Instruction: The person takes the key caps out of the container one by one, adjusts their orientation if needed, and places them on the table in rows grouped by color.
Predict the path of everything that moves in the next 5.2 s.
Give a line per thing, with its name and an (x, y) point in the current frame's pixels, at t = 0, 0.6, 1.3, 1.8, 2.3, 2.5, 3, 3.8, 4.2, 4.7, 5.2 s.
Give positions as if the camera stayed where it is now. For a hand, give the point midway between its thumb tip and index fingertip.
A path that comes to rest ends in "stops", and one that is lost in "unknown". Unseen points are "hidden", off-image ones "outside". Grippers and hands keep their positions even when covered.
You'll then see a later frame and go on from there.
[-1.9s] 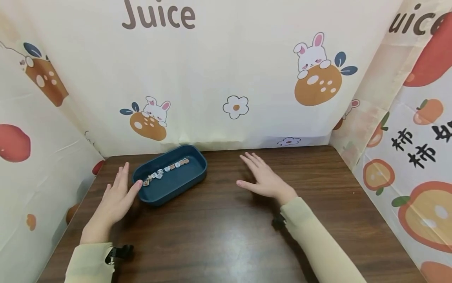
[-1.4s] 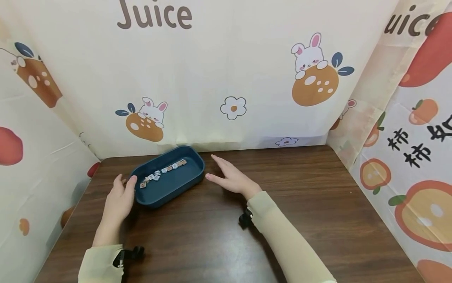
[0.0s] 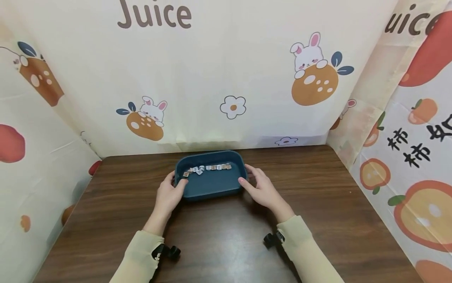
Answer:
dark teal plastic container: (210, 175) (229, 177) (230, 171) stops
white keycap: (199, 172) (217, 172) (218, 167) (217, 166) stops
white keycap: (208, 167) (227, 169) (227, 163) stops
white keycap: (202, 167) (220, 168) (221, 162) stops
left hand: (181, 175) (197, 178) (200, 170) stops
right hand: (242, 173) (262, 175) (262, 168) (262, 167) (261, 171) (262, 169) (232, 160) (214, 165) (215, 167) stops

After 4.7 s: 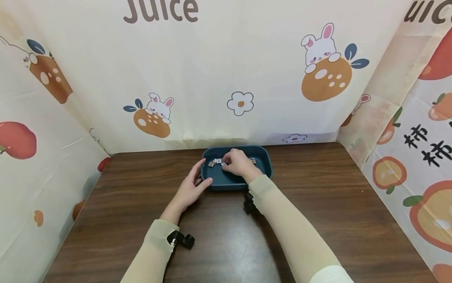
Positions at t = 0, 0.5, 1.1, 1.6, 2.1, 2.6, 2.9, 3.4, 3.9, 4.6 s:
white keycap: (224, 164) (221, 165) (220, 156) (228, 181) (228, 185) (223, 195) (216, 205) (216, 203) stops
right hand: (222, 166) (219, 166) (219, 157) (226, 182) (226, 189) (220, 199) (214, 208) (213, 205) stops

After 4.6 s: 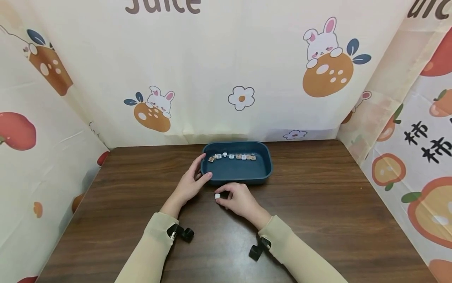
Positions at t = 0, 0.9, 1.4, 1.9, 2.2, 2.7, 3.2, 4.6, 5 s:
right hand: (215, 198) (214, 198) (214, 198) (216, 197) (222, 188) (232, 157) (229, 156) (226, 156) (231, 164)

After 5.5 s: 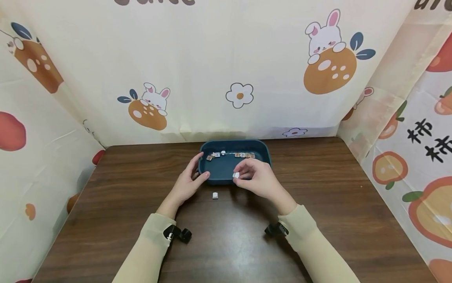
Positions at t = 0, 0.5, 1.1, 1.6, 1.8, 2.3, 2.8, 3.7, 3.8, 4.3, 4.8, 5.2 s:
white keycap: (237, 175) (237, 178) (226, 191) (226, 197) stops
right hand: (234, 177) (234, 181) (225, 195) (224, 200) (224, 200) (224, 197) stops

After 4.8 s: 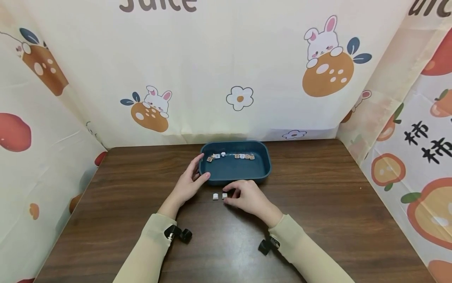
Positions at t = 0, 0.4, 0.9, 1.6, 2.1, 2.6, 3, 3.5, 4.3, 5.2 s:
white keycap: (222, 154) (222, 154) (222, 154) (222, 154) (222, 154) (222, 154) (222, 155) (221, 157) (215, 162) (214, 166)
right hand: (223, 197) (225, 196) (232, 189) (231, 159) (225, 149) (224, 153) (222, 156) (222, 157) (218, 161) (216, 167)

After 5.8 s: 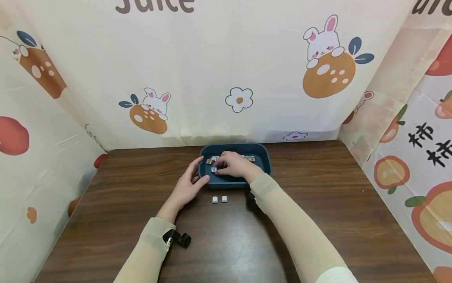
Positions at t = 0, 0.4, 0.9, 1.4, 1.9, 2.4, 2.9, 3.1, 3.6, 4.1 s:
white keycap: (214, 169) (219, 157) (232, 165) (241, 172) (243, 172) (244, 171) (243, 170) (243, 170) (245, 183) (236, 199)
right hand: (214, 170) (218, 158) (233, 167) (243, 174) (243, 174) (245, 174) (241, 174) (242, 175) (243, 189) (235, 204)

